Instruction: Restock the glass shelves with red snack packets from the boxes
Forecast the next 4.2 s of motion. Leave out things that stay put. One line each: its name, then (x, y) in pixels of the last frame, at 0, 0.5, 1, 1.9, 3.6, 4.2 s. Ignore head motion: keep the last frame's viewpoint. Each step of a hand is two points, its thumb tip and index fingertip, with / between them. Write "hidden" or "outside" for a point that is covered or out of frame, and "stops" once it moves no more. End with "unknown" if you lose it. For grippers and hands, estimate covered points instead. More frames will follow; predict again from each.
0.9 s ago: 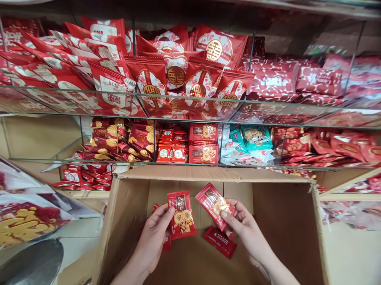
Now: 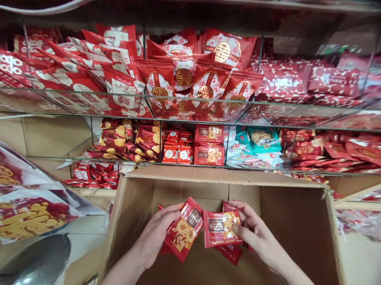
red cookie packet: (184, 229) (185, 229) (192, 225) (191, 221) (216, 241) (211, 134)
red cookie packet: (223, 228) (214, 232) (214, 221) (220, 214) (221, 234) (211, 134)
left hand: (179, 211)/(184, 205) (183, 212)/(190, 205) (186, 217)/(185, 198) (188, 218)/(184, 203) (197, 230)/(203, 220) (207, 132)/(206, 132)
right hand: (234, 223)/(229, 205) (227, 229)/(223, 206) (228, 221)/(226, 208) (228, 219)/(228, 209) (236, 244)/(234, 220) (228, 238)/(224, 238)

